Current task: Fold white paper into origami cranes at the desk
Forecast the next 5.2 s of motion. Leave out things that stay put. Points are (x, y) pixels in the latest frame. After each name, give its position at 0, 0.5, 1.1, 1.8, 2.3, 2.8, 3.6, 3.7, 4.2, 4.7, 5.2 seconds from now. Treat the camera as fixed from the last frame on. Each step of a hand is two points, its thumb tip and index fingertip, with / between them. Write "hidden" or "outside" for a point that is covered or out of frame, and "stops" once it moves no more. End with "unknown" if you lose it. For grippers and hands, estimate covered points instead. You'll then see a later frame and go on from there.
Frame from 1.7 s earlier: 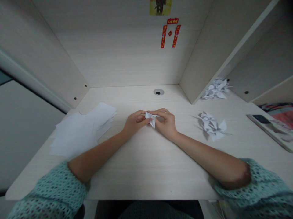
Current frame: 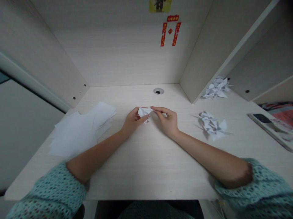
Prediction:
left hand: (150, 117)/(147, 111) (150, 117)/(150, 111) (148, 117)/(146, 106) (146, 116)/(147, 109) (146, 116)/(148, 107) (146, 115)/(145, 105) (146, 113)/(146, 108) (145, 113)/(146, 108) (148, 116)/(147, 109) (147, 115)/(145, 108) (146, 119)/(150, 107)
right hand: (156, 111)/(151, 109) (151, 113)/(149, 107) (148, 116)/(147, 111) (149, 116)/(147, 112) (149, 117)/(146, 114) (149, 116)/(146, 112) (150, 114)/(147, 110) (150, 114)/(147, 109) (150, 115)/(147, 110) (148, 116)/(147, 109) (149, 115)/(149, 110)

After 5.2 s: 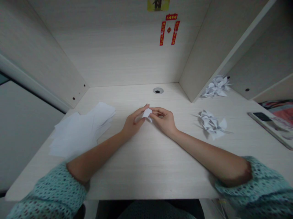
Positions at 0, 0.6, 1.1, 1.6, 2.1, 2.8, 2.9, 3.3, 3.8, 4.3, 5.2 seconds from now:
left hand: (146, 119)/(150, 107) (149, 118)/(150, 111) (148, 118)/(150, 112) (145, 118)/(149, 112) (148, 119)/(150, 111) (147, 120)/(151, 113) (147, 120)/(152, 114) (148, 121)/(153, 116) (150, 122)/(150, 110) (144, 114)/(142, 103) (146, 115)/(144, 104)

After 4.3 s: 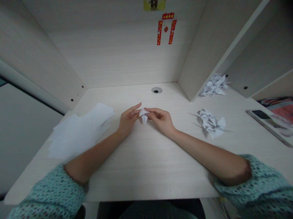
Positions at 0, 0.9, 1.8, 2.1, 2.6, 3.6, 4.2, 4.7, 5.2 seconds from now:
partly folded white paper crane: (144, 114) (145, 114) (143, 114) (143, 117) (142, 117) (139, 114) (138, 114) (141, 120) (145, 116)
left hand: (142, 114)/(140, 103) (144, 115)/(142, 104) (142, 111)/(143, 110) (143, 111)/(143, 113) (142, 111)/(143, 112) (137, 108)/(139, 109) (135, 107)/(137, 110) (140, 112)/(143, 117) (142, 113)/(147, 112)
right hand: (147, 115)/(144, 110) (149, 113)/(147, 112) (143, 120)/(145, 119) (143, 118)/(146, 121) (142, 120)/(147, 125) (142, 121)/(142, 126) (142, 123)/(141, 124) (143, 119)/(140, 122) (145, 115)/(149, 119)

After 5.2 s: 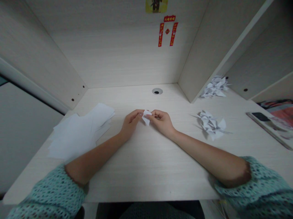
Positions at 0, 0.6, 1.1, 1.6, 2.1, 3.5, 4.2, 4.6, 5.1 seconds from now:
partly folded white paper crane: (146, 117) (145, 113) (144, 114) (146, 114) (143, 112) (143, 112) (145, 112) (145, 113) (146, 114)
left hand: (143, 113)/(148, 113) (144, 112)/(145, 112) (144, 112)/(143, 110) (142, 111)/(141, 111) (140, 110)/(138, 111) (145, 115)/(141, 104) (146, 115)/(143, 106) (147, 117)/(144, 108) (148, 118)/(144, 108)
right hand: (146, 116)/(150, 120) (146, 119)/(148, 108) (146, 117)/(145, 112) (151, 113)/(151, 108) (150, 117)/(144, 118) (145, 117)/(147, 118) (152, 112)/(151, 112) (150, 116)/(147, 112) (152, 114)/(151, 115)

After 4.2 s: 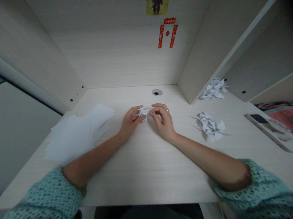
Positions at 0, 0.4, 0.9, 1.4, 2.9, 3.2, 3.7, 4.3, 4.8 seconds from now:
right hand: (152, 114)/(150, 114) (149, 117)/(147, 113) (151, 116)/(151, 117) (151, 114)/(149, 114) (151, 115)/(147, 111) (152, 114)/(146, 110) (147, 117)/(146, 107) (148, 116)/(146, 109) (148, 116)/(146, 110)

